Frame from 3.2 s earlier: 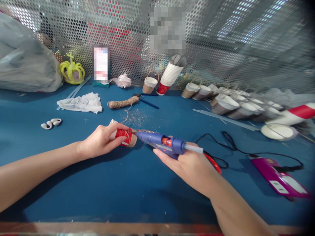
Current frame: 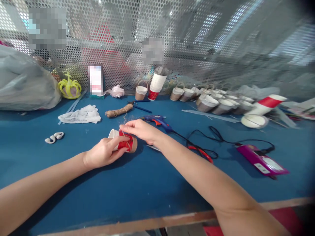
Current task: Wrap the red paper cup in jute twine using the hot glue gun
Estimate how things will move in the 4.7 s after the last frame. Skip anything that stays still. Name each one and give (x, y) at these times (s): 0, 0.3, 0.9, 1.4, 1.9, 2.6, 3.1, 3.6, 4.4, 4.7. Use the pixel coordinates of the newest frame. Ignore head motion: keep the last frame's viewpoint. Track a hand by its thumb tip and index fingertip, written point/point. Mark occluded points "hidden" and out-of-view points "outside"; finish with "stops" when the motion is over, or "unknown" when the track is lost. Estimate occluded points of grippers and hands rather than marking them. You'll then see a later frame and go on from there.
red paper cup: (125, 142) (125, 142) (126, 148) (128, 150) (129, 149) (128, 148) (128, 148) (122, 138) (121, 137) (124, 137)
left hand: (125, 148)/(129, 140) (124, 145)/(128, 136) (127, 143)/(128, 138) (127, 150)/(130, 143) (126, 151)/(130, 147) (126, 153)/(131, 148) (126, 152)/(131, 147) (123, 133)/(123, 131) (121, 136)/(123, 132) (124, 142)/(125, 131)

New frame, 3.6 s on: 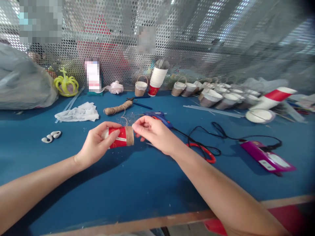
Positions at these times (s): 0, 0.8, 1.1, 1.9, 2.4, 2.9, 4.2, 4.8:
red paper cup: (119, 136) (118, 136) (121, 135) (125, 141) (124, 144) (123, 143) (122, 140) (122, 139)
blue hot glue gun: (161, 119) (161, 119) (161, 119) (161, 119) (161, 119) (156, 117) (155, 137) (155, 143)
left hand: (120, 131)/(120, 129) (118, 134)/(121, 129) (121, 141)/(122, 128) (123, 145)/(129, 135) (123, 140)/(127, 139) (121, 137)/(124, 139) (120, 135)/(122, 132) (120, 133)/(122, 132)
right hand: (131, 125)/(135, 128) (128, 132)/(129, 125) (133, 128)/(133, 122) (129, 119)/(121, 126) (129, 117)/(123, 123) (161, 124)/(161, 122) (150, 146)/(156, 153) (151, 152)/(151, 158)

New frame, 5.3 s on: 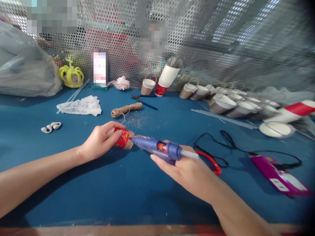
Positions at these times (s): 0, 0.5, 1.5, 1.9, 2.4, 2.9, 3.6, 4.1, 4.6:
blue hot glue gun: (158, 147) (157, 150) (160, 144) (159, 141) (159, 142) (157, 150) (158, 150) (160, 140) (163, 140)
left hand: (122, 132)/(123, 130) (121, 131)/(123, 129) (121, 135)/(125, 131) (120, 136)/(125, 131) (121, 135)/(124, 131) (122, 131)/(123, 128) (121, 132)/(124, 129) (120, 139)/(126, 131) (121, 139)/(127, 131)
right hand: (155, 153)/(154, 159) (153, 156)/(159, 162) (157, 149)/(153, 154) (153, 149)/(160, 157) (154, 147)/(157, 155) (153, 156)/(158, 161) (155, 155)/(157, 161) (153, 149)/(162, 159) (155, 148)/(163, 158)

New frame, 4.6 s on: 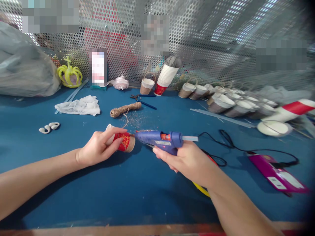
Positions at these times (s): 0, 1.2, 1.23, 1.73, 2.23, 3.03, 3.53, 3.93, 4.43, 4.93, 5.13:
blue hot glue gun: (161, 140) (167, 135) (168, 134) (167, 117) (169, 122) stops
left hand: (120, 139)/(126, 131) (119, 137)/(125, 130) (119, 137)/(124, 130) (118, 136)/(123, 128) (118, 138)/(124, 128) (121, 134)/(122, 125) (122, 140)/(125, 129) (120, 142)/(123, 130) (119, 143)/(122, 132) stops
right hand: (154, 148)/(162, 158) (157, 146)/(168, 156) (158, 145)/(168, 154) (163, 116)/(168, 126) (131, 117)/(130, 126) (135, 113)/(137, 121) (132, 116)/(134, 123) (132, 117)/(134, 125) (129, 121)/(131, 129) (125, 125)/(129, 133) (123, 127)/(129, 135)

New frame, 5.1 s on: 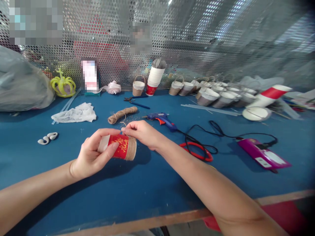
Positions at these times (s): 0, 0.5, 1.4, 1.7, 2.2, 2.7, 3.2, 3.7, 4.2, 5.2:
red paper cup: (120, 146) (116, 141) (118, 140) (120, 140) (121, 143) (122, 146) (120, 144) (119, 143) (117, 141) (117, 139)
blue hot glue gun: (162, 119) (162, 119) (162, 119) (162, 119) (162, 119) (162, 119) (159, 119) (152, 118) (150, 137) (148, 147)
left hand: (115, 145)/(118, 134) (114, 133)/(114, 125) (116, 127)/(117, 124) (119, 134)/(121, 129) (121, 139)/(122, 129) (120, 137)/(124, 135) (118, 135)/(120, 137) (117, 135)/(117, 138) (115, 133)/(116, 135) (115, 131)/(116, 133)
right hand: (118, 129)/(125, 136) (125, 117)/(126, 126) (129, 150)/(127, 131) (129, 148)/(129, 131) (128, 151)/(125, 133) (125, 147)/(123, 135) (159, 118)/(160, 116) (147, 129)/(148, 129) (146, 146)/(158, 155) (146, 151)/(155, 157)

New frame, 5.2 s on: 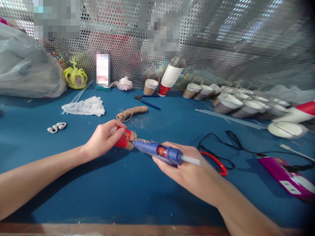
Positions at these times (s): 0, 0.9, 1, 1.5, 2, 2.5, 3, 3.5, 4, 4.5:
blue hot glue gun: (159, 151) (162, 141) (162, 140) (162, 140) (164, 147) (162, 151) (162, 151) (164, 141) (164, 142) (161, 151)
left hand: (124, 129)/(124, 131) (123, 135)/(126, 133) (123, 136)/(127, 133) (123, 136)/(127, 134) (125, 133)/(126, 131) (124, 132)/(126, 131) (124, 133)/(126, 131) (123, 135)/(127, 132) (124, 134)/(127, 131) (124, 132)/(126, 131)
right hand: (156, 155)/(165, 163) (156, 148)/(168, 159) (156, 147)/(167, 159) (157, 148)/(170, 161) (163, 153)/(158, 160) (159, 155)/(165, 165) (161, 156)/(159, 165) (158, 149)/(170, 162) (159, 149)/(170, 162) (158, 157)/(160, 165)

